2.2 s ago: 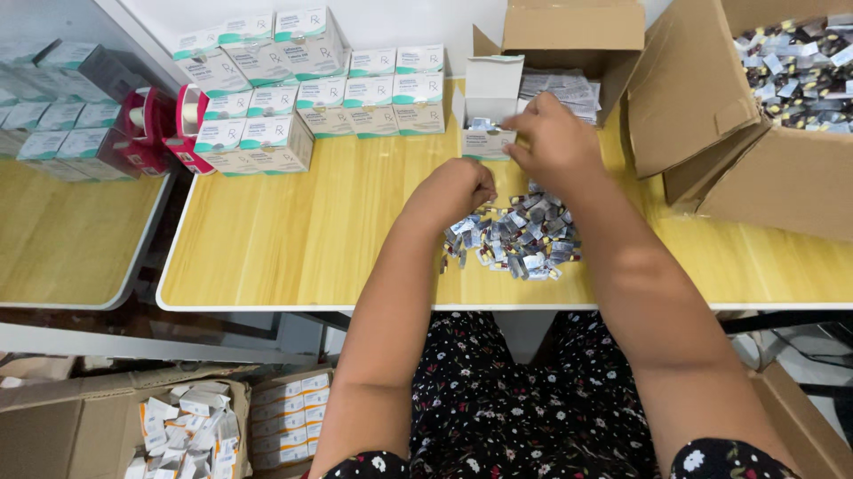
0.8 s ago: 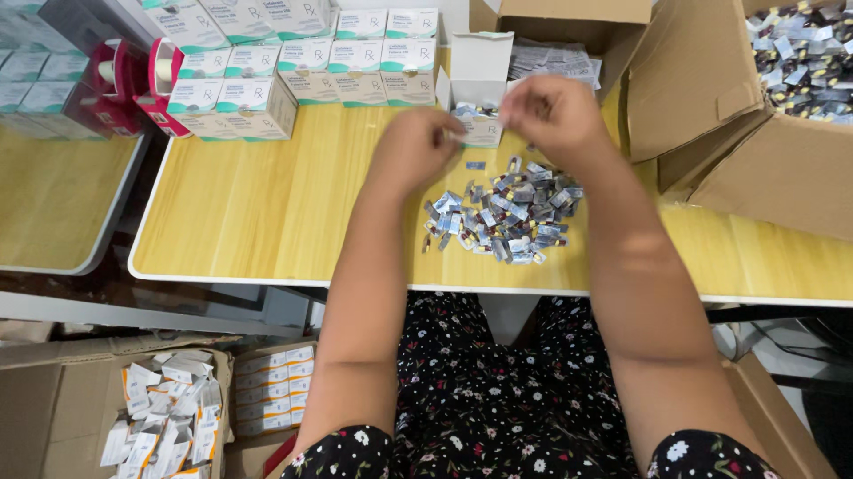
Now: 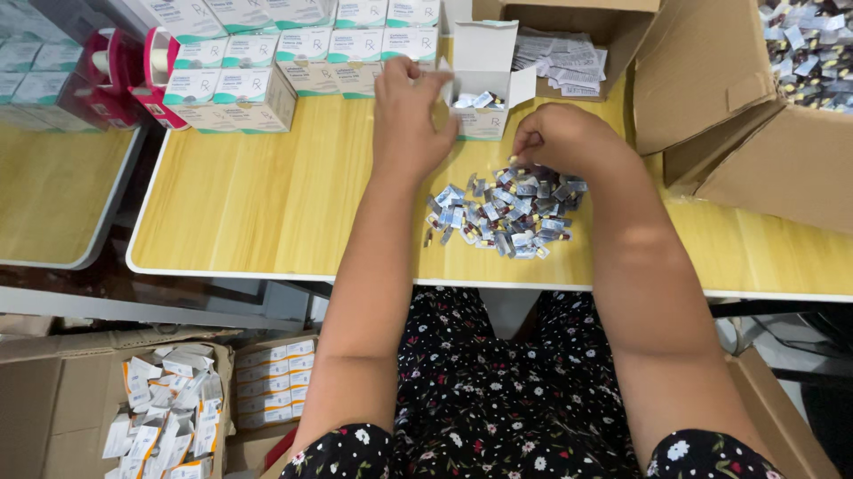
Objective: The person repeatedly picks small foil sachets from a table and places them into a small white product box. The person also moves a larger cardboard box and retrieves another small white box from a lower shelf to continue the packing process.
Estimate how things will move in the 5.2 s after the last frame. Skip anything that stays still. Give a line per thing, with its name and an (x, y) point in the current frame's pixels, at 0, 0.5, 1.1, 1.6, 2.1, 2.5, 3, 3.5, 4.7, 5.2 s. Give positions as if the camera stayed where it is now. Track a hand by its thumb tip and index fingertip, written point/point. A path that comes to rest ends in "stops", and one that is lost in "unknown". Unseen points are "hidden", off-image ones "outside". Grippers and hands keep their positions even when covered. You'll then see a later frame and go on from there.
left hand: (454, 119)/(450, 82) (474, 131)/(455, 73) (473, 211)/(479, 183) (471, 199)/(472, 186) (493, 118)/(490, 98) (455, 166)/(449, 140) (454, 206)/(460, 186) (470, 184)/(473, 167) (470, 93)/(456, 94) (465, 238)/(486, 172)
right hand: (524, 165)/(518, 154) (528, 100)/(534, 75) (509, 186)/(505, 172) (521, 163)/(514, 153) (531, 88)/(535, 69) (508, 190)/(499, 158) (502, 173)/(493, 162) (512, 190)/(511, 179) (493, 155)/(489, 151) (557, 161)/(560, 127)

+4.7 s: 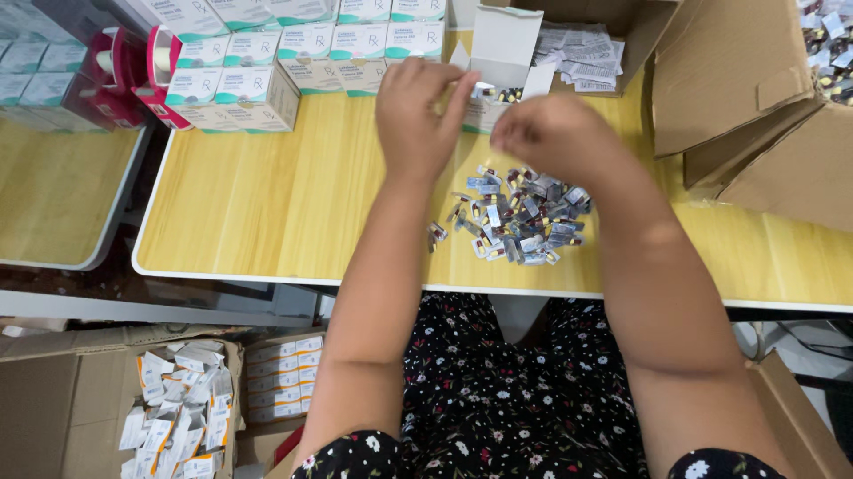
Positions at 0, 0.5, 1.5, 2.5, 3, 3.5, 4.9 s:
small foil sachet: hidden (539, 130) (539, 130) (539, 130) (536, 137) (522, 144) hidden
left hand: (475, 77)/(461, 78) (470, 230)/(493, 160) (480, 173)/(478, 164) (470, 128)/(473, 113) (476, 146)/(482, 130) (491, 146)/(490, 136) (474, 181)/(476, 169)
right hand: (500, 143)/(496, 138) (568, 147)/(572, 111) (516, 65)/(518, 54) (527, 85)/(527, 72) (542, 157)/(527, 134) (532, 164)/(522, 140) (524, 167)/(521, 154)

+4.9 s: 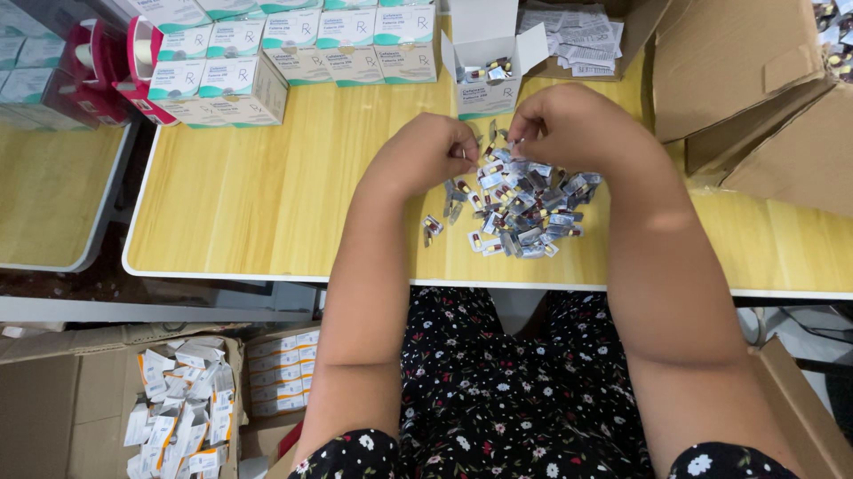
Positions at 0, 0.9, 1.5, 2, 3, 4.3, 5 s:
left hand: (470, 174)/(472, 161) (474, 120)/(473, 101) (468, 158)/(467, 146) (468, 183)/(479, 156) (465, 121)/(481, 102) (475, 64)/(464, 64) (484, 134)/(489, 99)
right hand: (522, 158)/(518, 145) (512, 146)/(503, 135) (529, 90)/(534, 77) (528, 130)/(536, 124) (510, 121)/(510, 112) (546, 82)/(539, 60) (510, 157)/(507, 139)

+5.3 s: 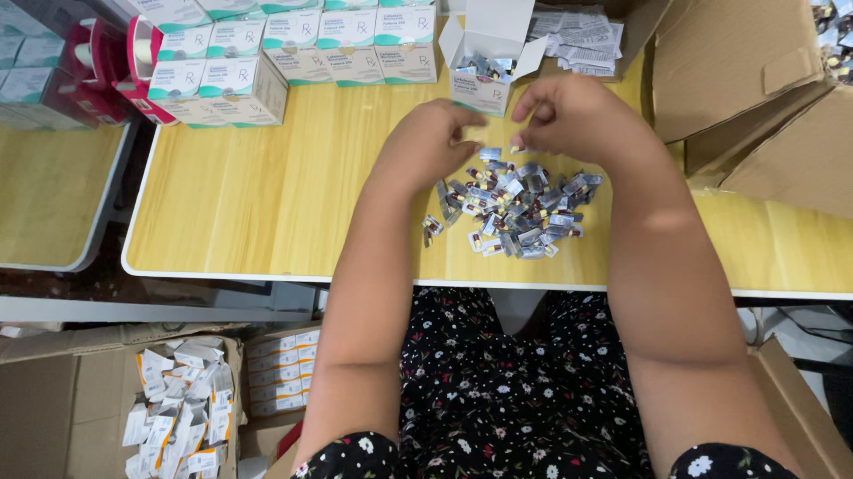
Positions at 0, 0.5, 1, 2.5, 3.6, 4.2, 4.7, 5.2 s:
left hand: (479, 150)/(482, 126) (471, 92)/(480, 60) (474, 92)/(471, 64) (466, 201)/(469, 156) (484, 122)/(487, 112) (457, 99)/(456, 90) (465, 198)/(466, 165) (476, 182)/(479, 157)
right hand: (522, 136)/(525, 121) (513, 149)/(516, 134) (517, 117)/(524, 104) (509, 162)/(501, 133) (525, 64)/(529, 36) (516, 118)/(507, 112) (498, 194)/(483, 165) (514, 81)/(517, 56)

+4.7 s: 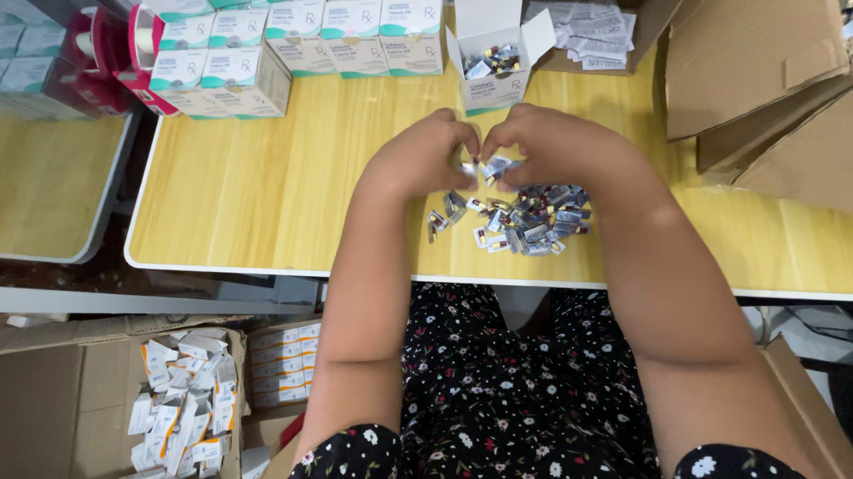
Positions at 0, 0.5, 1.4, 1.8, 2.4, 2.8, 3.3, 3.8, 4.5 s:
left hand: (469, 192)/(470, 158) (481, 175)/(484, 150) (474, 160)/(466, 150) (481, 176)/(482, 169) (470, 57)/(469, 36) (466, 196)/(461, 168) (468, 196)/(457, 174) (471, 77)/(462, 60) (471, 161)/(489, 139)
right hand: (503, 188)/(488, 158) (521, 72)/(524, 46) (507, 158)/(504, 150) (513, 90)/(514, 48) (522, 182)/(516, 164) (514, 158)/(513, 150) (520, 106)/(521, 93) (514, 175)/(520, 163) (497, 173)/(506, 157)

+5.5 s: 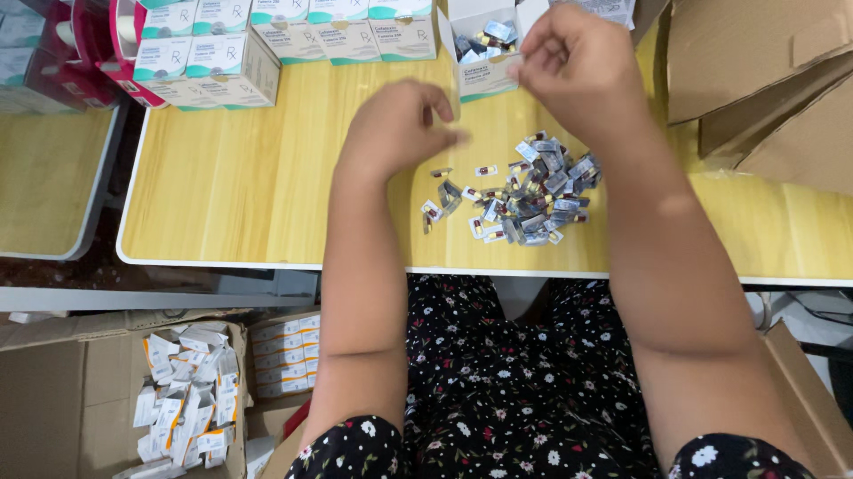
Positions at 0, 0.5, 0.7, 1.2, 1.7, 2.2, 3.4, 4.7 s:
pile of small foil sachets: (530, 192) (539, 193) (543, 190) (553, 168) (541, 158) (517, 155) stops
left hand: (457, 146)/(443, 121) (492, 269)/(471, 142) (515, 264)/(484, 142) (550, 221)/(531, 123) (521, 152)/(515, 136) (512, 148)/(522, 129) (474, 29)/outside (470, 112)/(468, 109)
right hand: (511, 74)/(525, 57) (562, 75)/(552, 64) (557, 117)/(542, 83) (566, 219)/(571, 146) (539, 143)/(540, 128) (535, 129)/(534, 127) (526, 87)/(531, 67) (508, 119)/(510, 99)

